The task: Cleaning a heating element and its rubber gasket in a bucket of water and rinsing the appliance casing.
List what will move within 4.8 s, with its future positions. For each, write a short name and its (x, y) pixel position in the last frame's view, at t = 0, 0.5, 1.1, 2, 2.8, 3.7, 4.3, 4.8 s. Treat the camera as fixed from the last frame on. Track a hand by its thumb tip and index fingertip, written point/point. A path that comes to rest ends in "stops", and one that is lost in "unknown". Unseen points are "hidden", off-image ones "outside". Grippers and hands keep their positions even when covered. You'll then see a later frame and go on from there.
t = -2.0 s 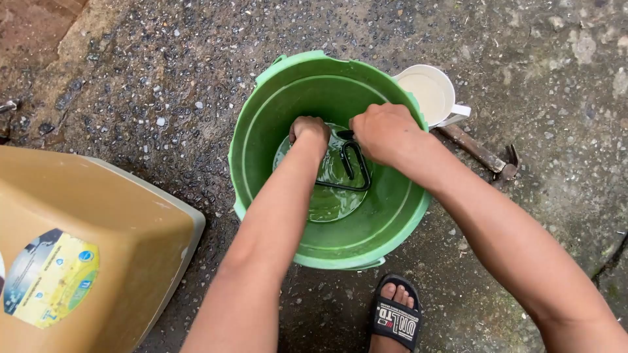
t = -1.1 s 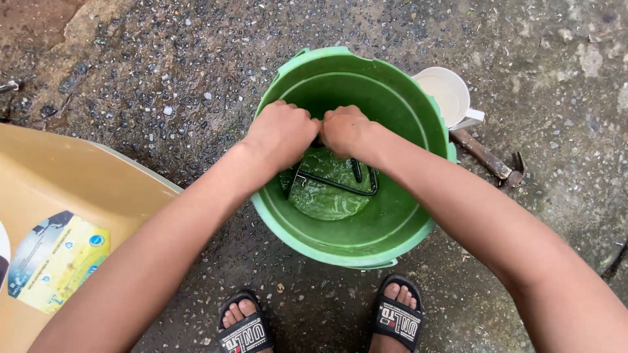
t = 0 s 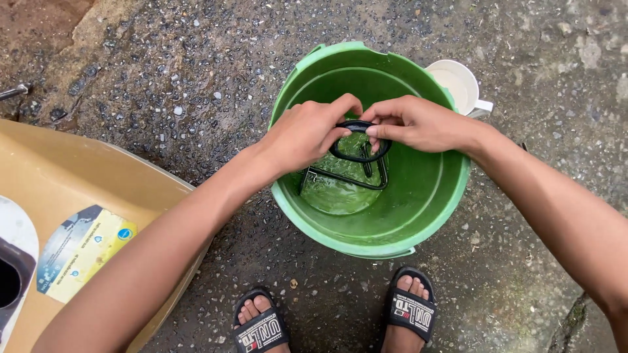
black rubber gasket ring: (359, 141) (351, 132) (346, 129) (347, 128) (345, 118) (331, 130) (330, 130) (338, 124)
left hand: (345, 132)/(355, 112) (339, 109)/(345, 117) (328, 98)/(336, 96) (343, 97)/(358, 94) (345, 79)/(339, 92) (324, 86)/(325, 100) (320, 82)/(322, 99) (332, 94)/(328, 103)
right hand: (368, 132)/(367, 140) (343, 117)/(354, 122) (335, 108)/(347, 120) (344, 100)/(354, 117) (357, 94)/(344, 97) (350, 116)/(333, 111) (351, 110)/(332, 111) (354, 104)/(340, 106)

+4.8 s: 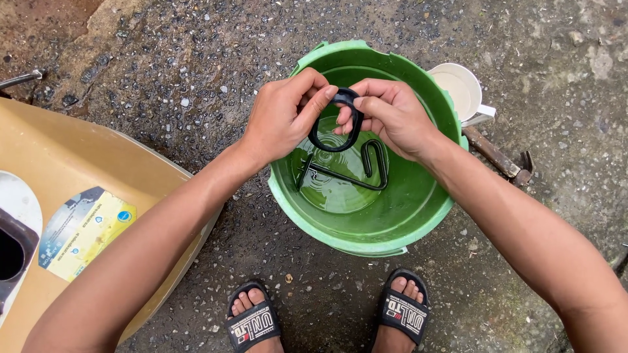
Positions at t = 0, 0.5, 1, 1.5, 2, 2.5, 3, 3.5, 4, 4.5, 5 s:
black rubber gasket ring: (336, 120) (340, 113) (333, 103) (335, 91) (338, 114) (341, 102) (338, 96) (335, 112) (334, 105) (330, 103) (340, 112)
left hand: (330, 89)/(326, 98) (334, 95)/(344, 82) (325, 85)/(329, 74) (329, 84)/(314, 78) (330, 100)/(331, 79) (329, 90)/(328, 73) (329, 88)/(326, 68) (336, 102)/(344, 84) (334, 94)/(337, 79) (330, 89)/(328, 73) (338, 103)/(329, 77)
right hand: (353, 101)/(339, 102) (352, 92)/(347, 98) (355, 94)/(338, 81) (361, 80)/(352, 83) (344, 95)/(346, 114) (354, 85)/(348, 88) (362, 77)/(346, 72) (347, 90)/(346, 103) (353, 91)/(351, 93) (351, 90)/(341, 86) (349, 83)/(344, 94)

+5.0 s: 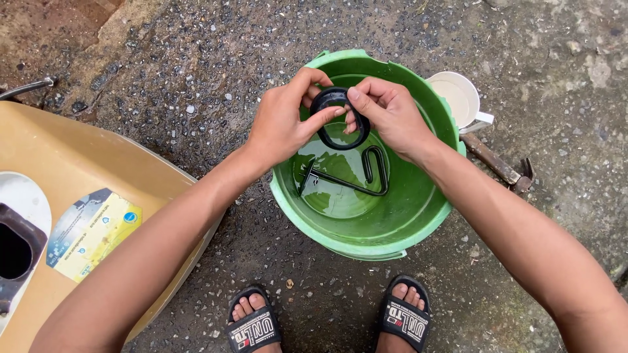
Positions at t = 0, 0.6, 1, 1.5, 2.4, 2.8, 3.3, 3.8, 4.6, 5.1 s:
black rubber gasket ring: (341, 118) (331, 121) (329, 113) (342, 126) (387, 139) (372, 141) (362, 134) (367, 141) (354, 108) (362, 113)
left hand: (338, 109)/(329, 84) (335, 113)/(334, 89) (330, 100)/(320, 90) (334, 124)/(336, 118) (384, 125)/(386, 118) (368, 125)/(372, 124) (358, 110)/(354, 108) (363, 123)/(367, 121) (332, 82)/(337, 81) (335, 116)/(330, 105)
right hand: (349, 89)/(344, 101) (342, 97)/(344, 104) (351, 98)/(342, 88) (365, 129)/(365, 111) (409, 126)/(406, 115) (391, 136)/(390, 123) (382, 124)/(382, 117) (383, 127)/(380, 120) (377, 115)/(362, 111) (389, 109)/(383, 99)

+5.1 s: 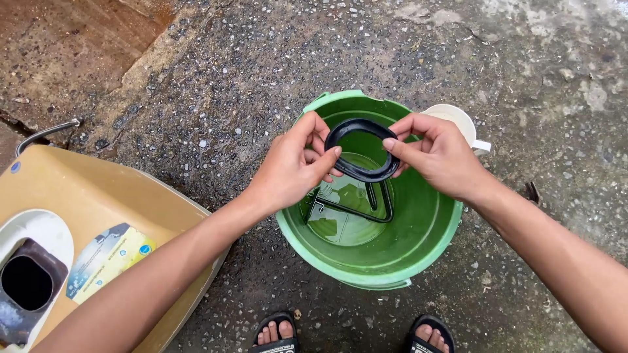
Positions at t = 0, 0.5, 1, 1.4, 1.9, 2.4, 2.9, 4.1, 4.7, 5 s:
black rubber gasket ring: (362, 150) (366, 147) (367, 141) (373, 151) (360, 149) (365, 160) (370, 167) stops
left hand: (337, 154)/(331, 144) (335, 151)/(341, 132) (334, 143)/(339, 132) (357, 155)/(372, 141) (347, 150)/(350, 132) (353, 167)/(358, 147) (368, 175)/(372, 171) (371, 173)/(367, 175) (368, 168)/(366, 170) (367, 168)/(367, 171)
right hand: (387, 145)/(382, 136) (395, 143)/(396, 134) (388, 143)/(393, 133) (402, 131)/(395, 142) (390, 162)/(391, 136) (390, 160)/(387, 145) (390, 163)/(383, 155) (385, 173)/(377, 157) (384, 165)/(370, 149) (382, 168)/(374, 149)

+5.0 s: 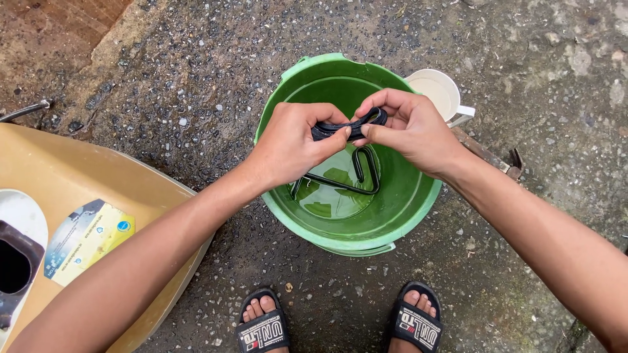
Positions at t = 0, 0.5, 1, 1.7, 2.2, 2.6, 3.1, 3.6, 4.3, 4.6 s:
black rubber gasket ring: (350, 126) (346, 120) (345, 125) (338, 134) (348, 123) (353, 131) (349, 133) (352, 141) (355, 125) (353, 120)
left hand: (347, 131)/(347, 134) (347, 124)/(345, 127) (342, 130)/(346, 131) (336, 145)/(344, 115) (351, 155)/(349, 146) (346, 153)/(339, 144) (348, 136)/(352, 134) (346, 145)/(349, 140) (339, 98)/(350, 111) (345, 113)/(350, 100)
right hand: (364, 132)/(355, 112) (367, 127)/(357, 100) (364, 128)/(351, 110) (375, 133)/(363, 107) (373, 149)/(359, 107) (364, 151)/(364, 134) (362, 152)/(363, 134) (368, 160)/(356, 147) (380, 115)/(373, 99) (392, 106)/(378, 100)

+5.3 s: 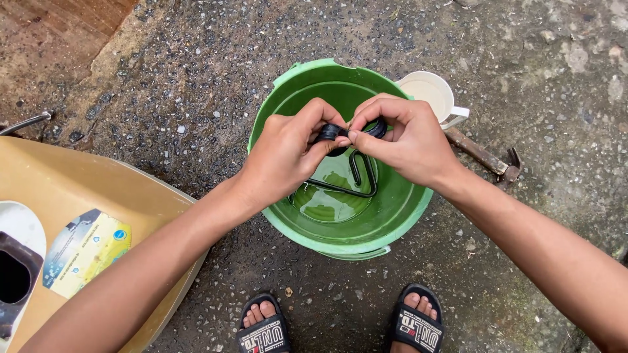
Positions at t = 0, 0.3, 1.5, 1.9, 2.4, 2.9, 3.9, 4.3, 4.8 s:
black rubber gasket ring: (349, 134) (350, 138) (349, 140) (348, 141) (348, 141) (347, 143) (338, 154) (338, 159) (339, 160)
left hand: (337, 137)/(338, 125) (340, 144)/(339, 130) (342, 147)/(339, 134) (343, 150)/(338, 138) (345, 149)/(338, 137) (340, 146)/(337, 132) (335, 153)/(338, 145) stops
right hand: (353, 136)/(353, 127) (359, 137)/(353, 132) (353, 141)/(353, 139) (352, 141)/(352, 139) (354, 140)/(355, 139) (356, 144)/(348, 142) (364, 161)/(351, 165) (362, 166)/(345, 168) (361, 173)/(348, 172)

